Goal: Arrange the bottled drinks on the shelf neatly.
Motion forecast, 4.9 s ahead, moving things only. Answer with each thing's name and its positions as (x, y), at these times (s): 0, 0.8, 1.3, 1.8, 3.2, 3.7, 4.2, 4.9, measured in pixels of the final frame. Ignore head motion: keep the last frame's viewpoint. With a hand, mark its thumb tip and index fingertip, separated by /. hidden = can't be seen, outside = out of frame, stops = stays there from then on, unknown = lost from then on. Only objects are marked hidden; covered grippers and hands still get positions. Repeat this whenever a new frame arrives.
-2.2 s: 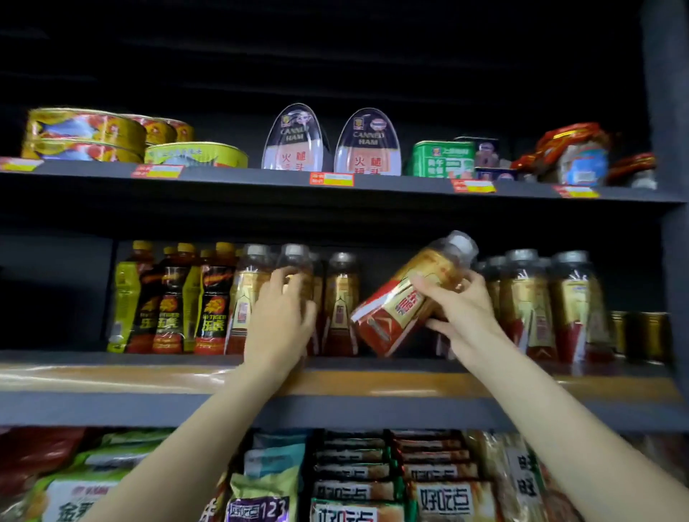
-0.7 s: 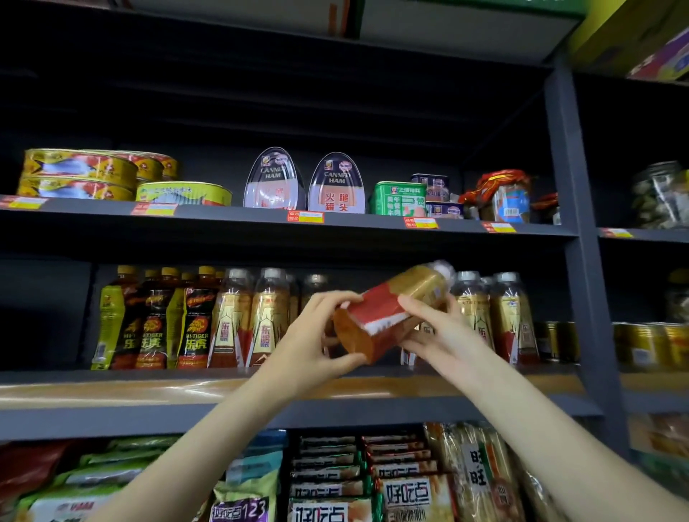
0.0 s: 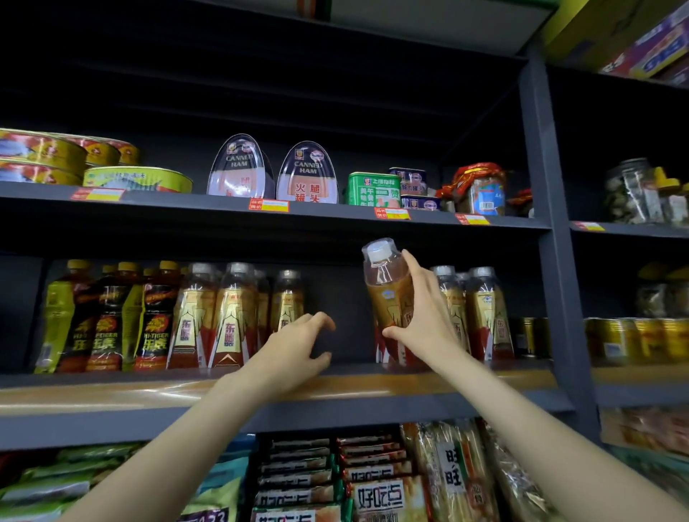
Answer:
gold and red drink bottle with clear cap: (392, 301) (403, 314) stops
gold and red drink bottle with clear cap: (286, 312) (286, 312) (286, 312) (283, 319) (329, 296) (338, 300) (354, 279) (338, 321)
left hand: (335, 348)/(338, 320) (333, 332)/(332, 334) (271, 321)/(266, 313) (225, 327)/(221, 319) (292, 301)/(282, 292) (293, 332)/(293, 305) (306, 310)/(301, 292) (301, 299)/(306, 310)
right hand: (379, 329)/(403, 248) (394, 347)/(420, 278) (343, 306)/(361, 263) (267, 317)/(293, 264) (350, 280)/(372, 264) (336, 298)/(370, 256) (349, 278)/(397, 217) (335, 280)/(352, 280)

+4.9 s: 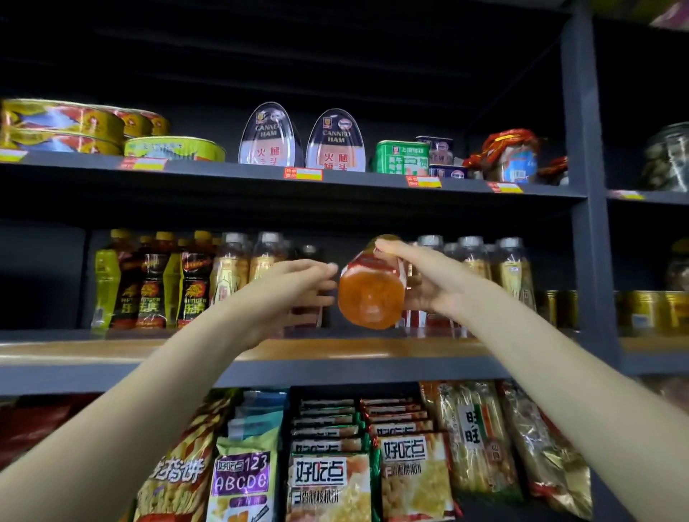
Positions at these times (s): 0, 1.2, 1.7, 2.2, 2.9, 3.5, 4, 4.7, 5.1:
gold and red drink bottle with clear cap: (309, 285) (309, 285) (309, 285) (309, 285) (305, 281) (322, 272) (300, 213) (327, 214) (353, 237)
left hand: (339, 265)/(343, 275) (281, 284)/(277, 263) (279, 283)/(280, 268) (278, 286)/(277, 263) (279, 288)/(278, 264) (279, 289)/(275, 267) (340, 295)/(313, 269) (351, 299)/(326, 258) (359, 307)/(333, 241)
right hand: (371, 248)/(384, 249) (368, 307)/(386, 238) (391, 299)/(367, 257) (311, 281)/(314, 240) (318, 278)/(324, 239) (324, 299)/(359, 255) (349, 245)/(365, 231) (371, 256)/(421, 208) (387, 255)/(395, 253)

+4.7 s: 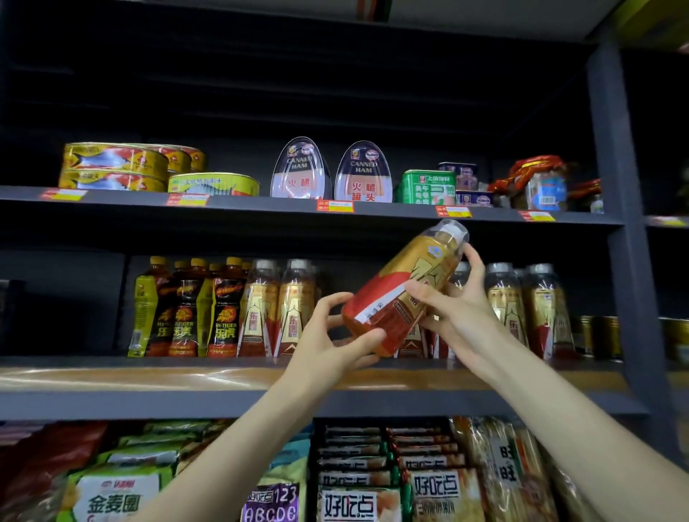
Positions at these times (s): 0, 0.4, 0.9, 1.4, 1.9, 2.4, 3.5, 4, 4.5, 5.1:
gold and red drink bottle with clear cap: (406, 288) (413, 302) (413, 304) (405, 292) (406, 293) (415, 308) (422, 308) (413, 313) stops
left hand: (386, 332)/(360, 290) (393, 339)/(367, 274) (397, 342)/(379, 280) (383, 336)/(372, 295) (389, 350)/(371, 290) (384, 351)/(384, 296) (338, 323)/(345, 305) (333, 319)/(336, 309) (331, 319)/(335, 319) (252, 315)/(249, 314)
right hand: (404, 288)/(452, 238) (420, 286)/(425, 282) (408, 274)/(427, 280) (394, 293)/(440, 235) (400, 298)/(432, 253) (409, 292)/(428, 285) (405, 314)/(438, 269) (410, 320)/(407, 259) (406, 337)/(397, 278) (296, 306)/(316, 257)

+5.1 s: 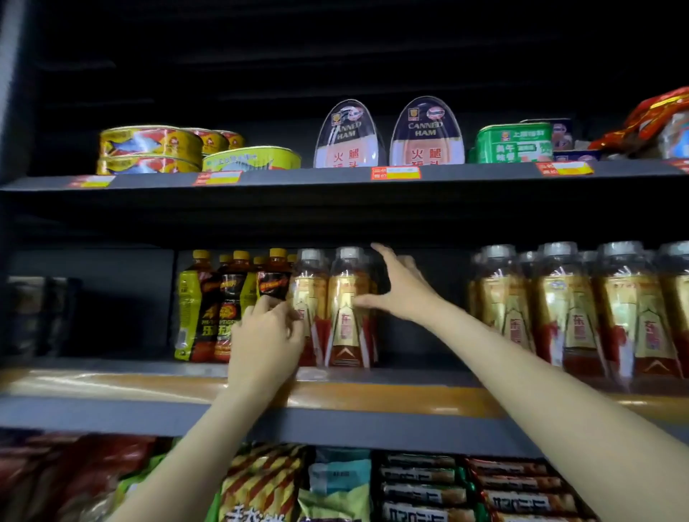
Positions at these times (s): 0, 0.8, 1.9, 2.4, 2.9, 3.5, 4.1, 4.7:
gold and red drink bottle with clear cap: (349, 308) (456, 285) (430, 288) (461, 286) (456, 270) (454, 308) (444, 312) (443, 316)
left hand: (299, 312)/(296, 312) (407, 311)/(372, 271) (419, 338)/(384, 240) (436, 366)/(410, 291) (402, 338)/(395, 278) (367, 313)/(359, 280) (359, 311)/(356, 291) (319, 301)/(303, 287)
right hand: (351, 301)/(371, 242) (463, 245)/(509, 228) (463, 264)/(449, 276) (458, 308)/(505, 205) (437, 313)/(481, 205) (431, 300)/(476, 228) (445, 331)/(419, 271) (406, 305)/(404, 250)

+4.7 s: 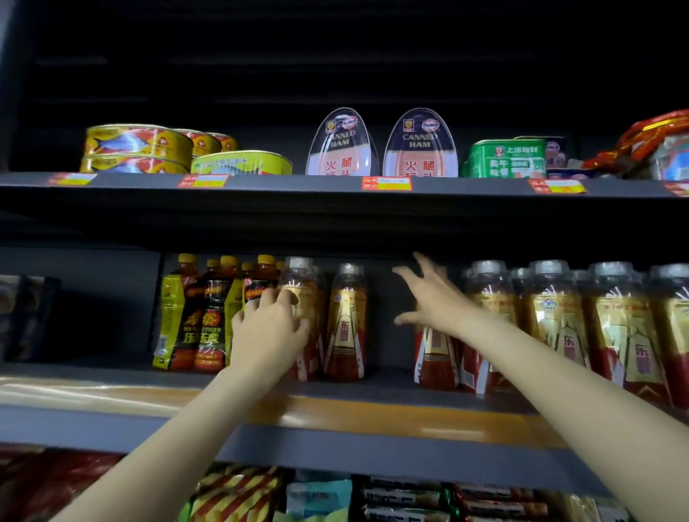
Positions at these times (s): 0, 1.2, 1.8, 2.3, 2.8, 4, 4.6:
gold and red drink bottle with clear cap: (347, 322) (384, 292) (372, 309) (374, 305) (406, 311) (420, 295) (446, 327)
left hand: (303, 313)/(289, 297) (335, 347)/(336, 313) (321, 388)/(291, 293) (342, 364)/(315, 241) (343, 378)/(312, 296) (324, 320)/(339, 299) (325, 323)/(337, 307)
right hand: (394, 320)/(393, 263) (352, 276)/(426, 192) (352, 280)/(398, 260) (395, 278)/(401, 299) (384, 293)/(402, 284) (369, 299)/(431, 227) (401, 337)/(454, 257)

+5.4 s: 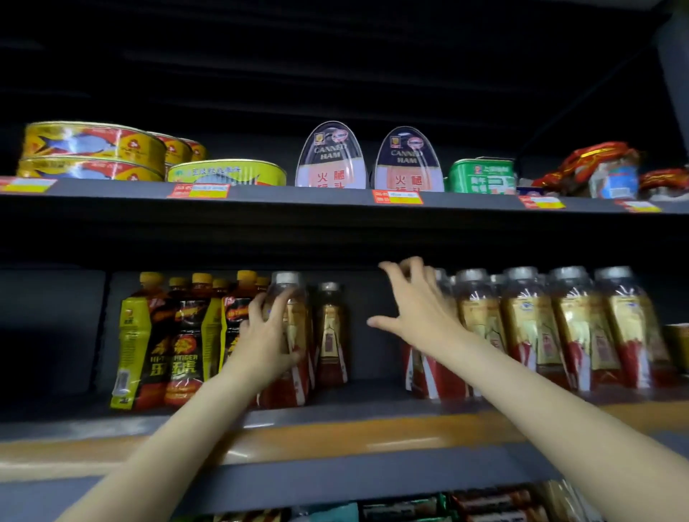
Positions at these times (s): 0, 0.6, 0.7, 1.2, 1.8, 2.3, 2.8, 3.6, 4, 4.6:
gold and red drink bottle with clear cap: (331, 334) (328, 334) (332, 336) (382, 325) (404, 317) (406, 308) (413, 321) (393, 313) (412, 336) (441, 335)
left hand: (299, 353)/(291, 285) (302, 350)/(297, 284) (301, 351)/(295, 283) (302, 333)/(291, 284) (346, 344)/(348, 344) (370, 323)/(319, 245) (386, 364)/(366, 287) (362, 364)/(356, 280) (314, 332)/(323, 308) (317, 344)/(320, 319)
right hand: (366, 315)/(382, 256) (316, 326)/(336, 276) (321, 328)/(339, 273) (384, 320)/(414, 244) (416, 288)/(459, 234) (436, 273)/(430, 281) (442, 280)/(437, 288) (382, 355)/(406, 265) (383, 325)/(415, 252) (405, 323)/(442, 245)

